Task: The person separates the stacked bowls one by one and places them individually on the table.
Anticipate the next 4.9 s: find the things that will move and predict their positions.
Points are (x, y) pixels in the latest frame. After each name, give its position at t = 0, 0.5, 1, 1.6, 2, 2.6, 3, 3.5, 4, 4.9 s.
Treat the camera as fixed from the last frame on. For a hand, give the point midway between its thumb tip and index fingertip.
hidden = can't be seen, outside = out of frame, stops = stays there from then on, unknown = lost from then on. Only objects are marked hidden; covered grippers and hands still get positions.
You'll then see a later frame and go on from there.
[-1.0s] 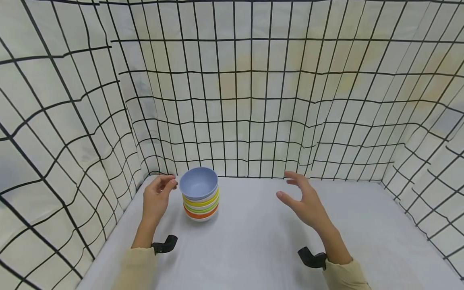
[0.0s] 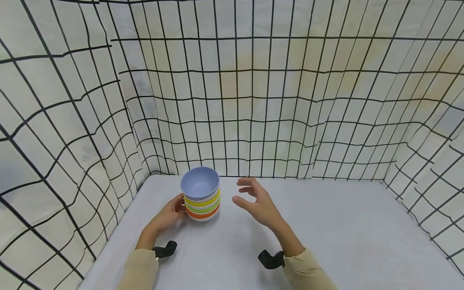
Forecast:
blue bowl: (200, 184) (200, 184) (200, 184) (200, 183) (200, 183) (200, 184) (200, 183) (200, 181) (206, 175) (233, 182)
left hand: (181, 203) (189, 208) (191, 208) stops
right hand: (227, 189) (212, 186) (203, 182) (197, 182) (196, 181) (195, 181) (195, 181) (195, 180) (200, 174) (227, 182)

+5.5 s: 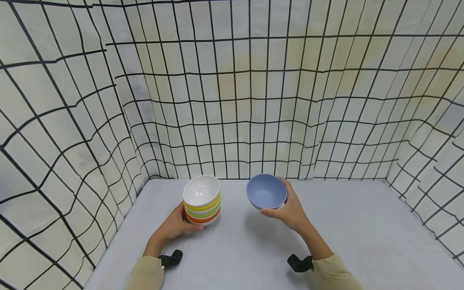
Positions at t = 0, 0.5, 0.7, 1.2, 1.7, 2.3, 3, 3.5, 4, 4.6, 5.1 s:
blue bowl: (266, 193) (287, 189) (294, 187) (307, 186) (321, 187) (336, 192) (340, 196) stops
right hand: (259, 192) (280, 189) (288, 188) (300, 186) (314, 187) (329, 192) (333, 197) (336, 197) stops

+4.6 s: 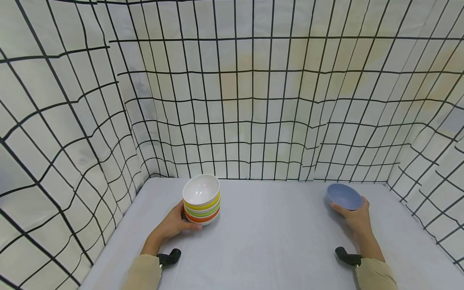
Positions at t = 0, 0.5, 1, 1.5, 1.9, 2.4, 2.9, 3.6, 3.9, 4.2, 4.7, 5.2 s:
right hand: (337, 199) (338, 200) (343, 196) (342, 179) (314, 180) (278, 192) (244, 200) (213, 189) (204, 187) (199, 187) (197, 187) (195, 188)

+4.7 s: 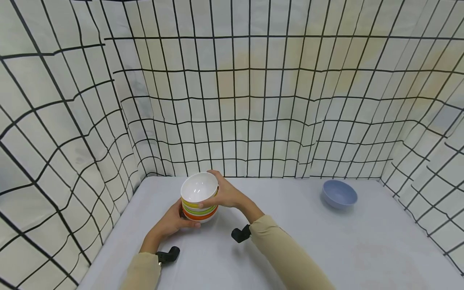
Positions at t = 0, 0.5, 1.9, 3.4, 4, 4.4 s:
white bowl: (199, 188) (199, 188) (210, 175) (255, 185) (275, 189) (281, 189)
right hand: (195, 186) (193, 187) (203, 176) (247, 186) (267, 190) (272, 190)

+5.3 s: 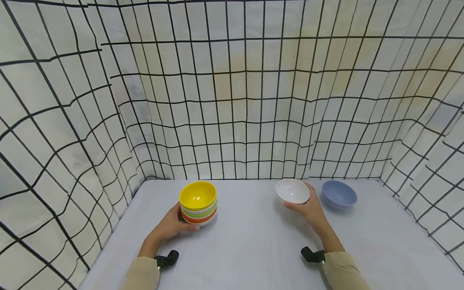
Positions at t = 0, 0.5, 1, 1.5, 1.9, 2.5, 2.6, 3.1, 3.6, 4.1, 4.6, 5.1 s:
right hand: (284, 191) (289, 193) (292, 193) (291, 195) (290, 196) (291, 195) (291, 195) (291, 195) (290, 195) (291, 195) (295, 194) (298, 186)

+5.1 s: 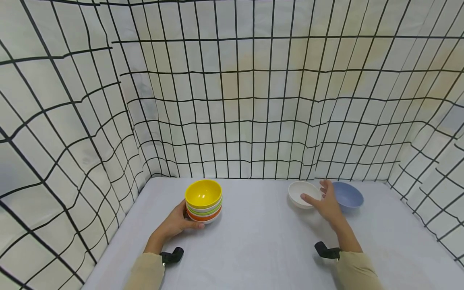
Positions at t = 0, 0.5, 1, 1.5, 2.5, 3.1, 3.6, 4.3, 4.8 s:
right hand: (303, 186) (292, 181) (269, 190) (240, 206) (203, 191) (197, 191) stops

